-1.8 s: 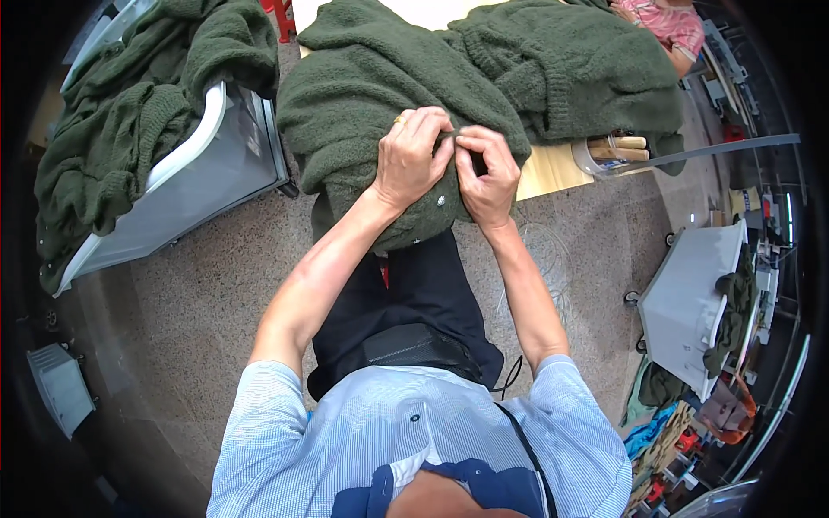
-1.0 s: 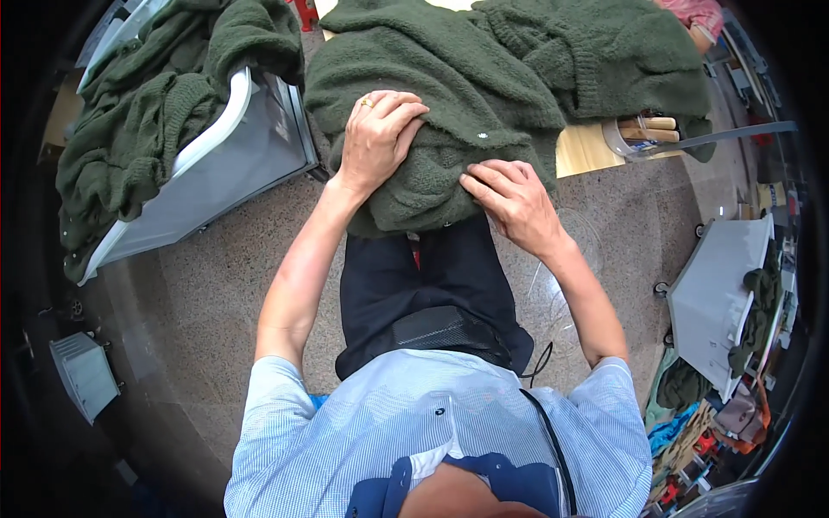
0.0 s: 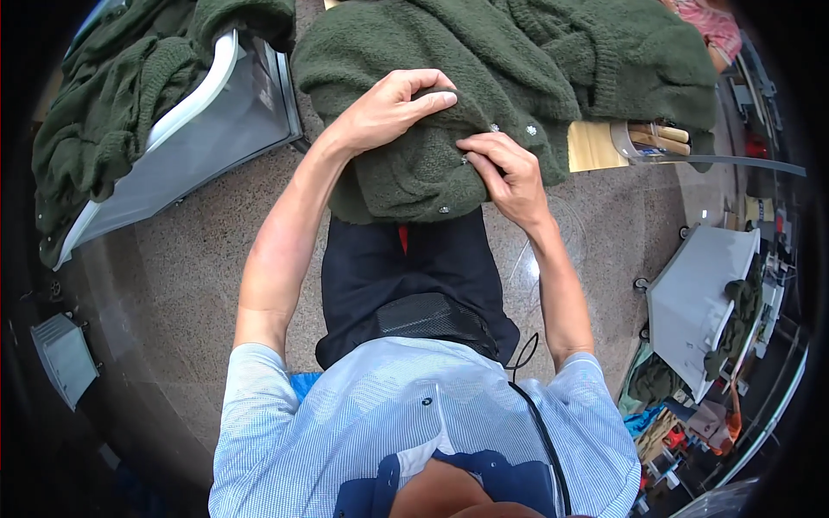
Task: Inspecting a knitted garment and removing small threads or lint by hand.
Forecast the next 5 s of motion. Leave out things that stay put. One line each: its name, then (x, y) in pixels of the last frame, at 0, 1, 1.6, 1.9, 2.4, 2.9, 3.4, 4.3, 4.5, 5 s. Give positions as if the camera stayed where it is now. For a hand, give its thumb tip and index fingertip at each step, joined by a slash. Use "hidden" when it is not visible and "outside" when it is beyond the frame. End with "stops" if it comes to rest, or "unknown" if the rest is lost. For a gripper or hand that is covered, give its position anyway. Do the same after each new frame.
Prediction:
dark green knitted cardigan with silver buttons: (427, 67) (430, 84) (438, 88) (445, 88) (448, 87) (442, 89) (444, 68) stops
left hand: (453, 102)/(453, 106) (470, 111)/(468, 103) (451, 94)/(453, 100) (478, 118)/(480, 105) (476, 115)/(470, 104) (467, 119)/(460, 111) (471, 116)/(465, 106) (466, 134)/(467, 120) (468, 126)/(469, 112) (469, 122)/(473, 109)
right hand: (473, 155)/(466, 144) (496, 95)/(492, 95) (497, 100)/(488, 92) (495, 109)/(488, 93) (492, 100)/(501, 86) (495, 161)/(496, 151) (484, 164)/(487, 152) (481, 140)/(482, 134) (486, 134)/(483, 126) (486, 123)/(490, 112)

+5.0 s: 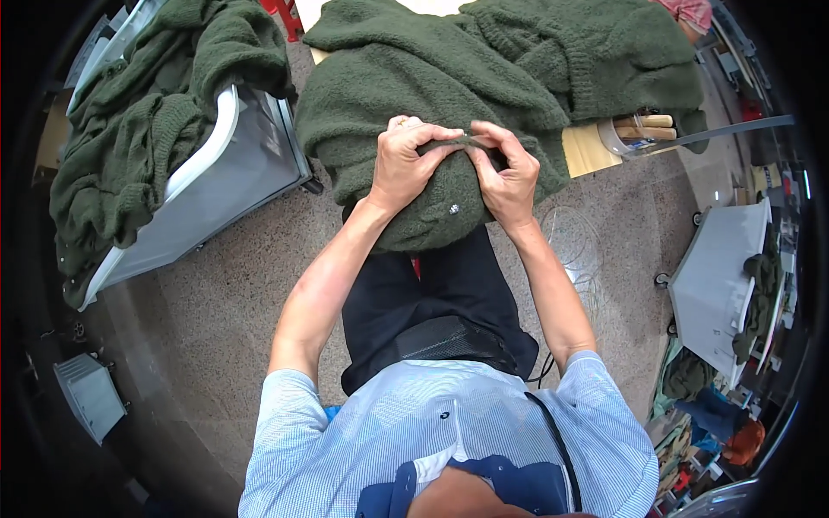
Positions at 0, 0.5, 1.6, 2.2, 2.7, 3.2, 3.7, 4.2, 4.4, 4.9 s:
dark green knitted cardigan with silver buttons: (421, 104) (425, 102) (429, 99) (433, 99) (426, 111) (420, 114) (420, 113) (413, 105) (404, 105) (408, 100)
left hand: (456, 148)/(457, 134) (449, 139)/(457, 128) (451, 138)/(462, 126) (457, 134)/(461, 123) (426, 146)/(434, 136) (413, 150)/(423, 136) (433, 152)/(433, 141) (432, 160)/(437, 146) (432, 164)/(436, 149) (434, 157)/(437, 151)
right hand: (472, 145)/(474, 135) (473, 140)/(471, 128) (476, 137)/(477, 127) (480, 127)/(479, 121) (488, 197)/(488, 177) (470, 212)/(467, 201) (449, 180)/(444, 169) (451, 163)/(446, 154) (445, 169)/(445, 162) (451, 166)/(444, 157)

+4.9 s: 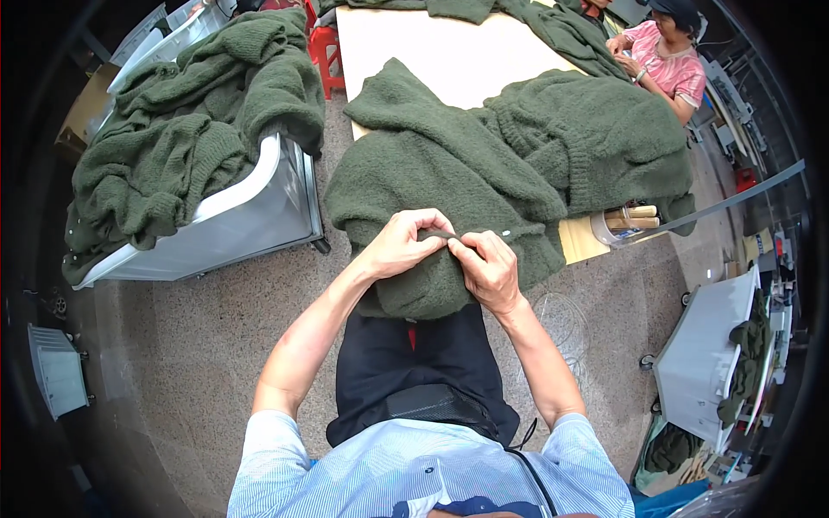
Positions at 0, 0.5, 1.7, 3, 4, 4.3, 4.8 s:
right hand: (460, 251)/(455, 243) (464, 251)/(466, 247) (467, 237)/(467, 231) (463, 241)/(467, 237) (466, 236)/(469, 231) stops

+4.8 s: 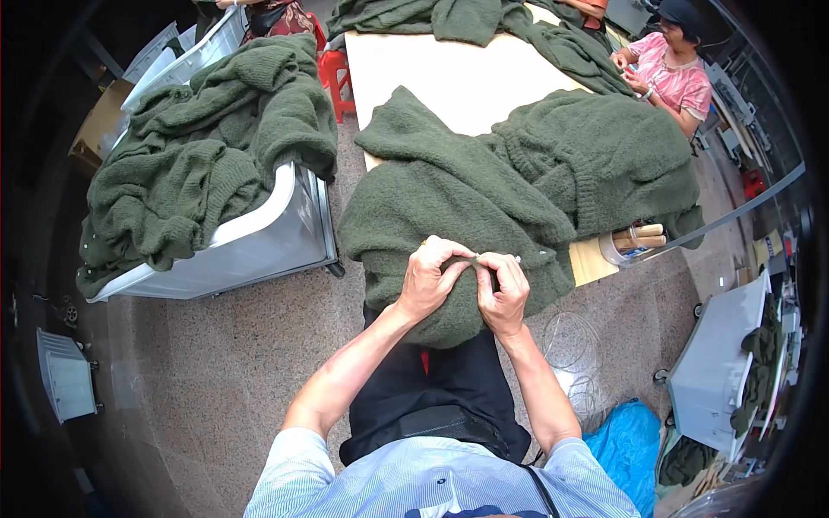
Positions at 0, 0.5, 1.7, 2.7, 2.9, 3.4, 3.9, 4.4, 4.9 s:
right hand: (482, 265)/(484, 260) (486, 258)/(489, 256) (475, 256)/(487, 232) (486, 290)/(484, 282) (483, 314)/(480, 297) (480, 300)/(484, 292) (475, 266)/(477, 260) stops

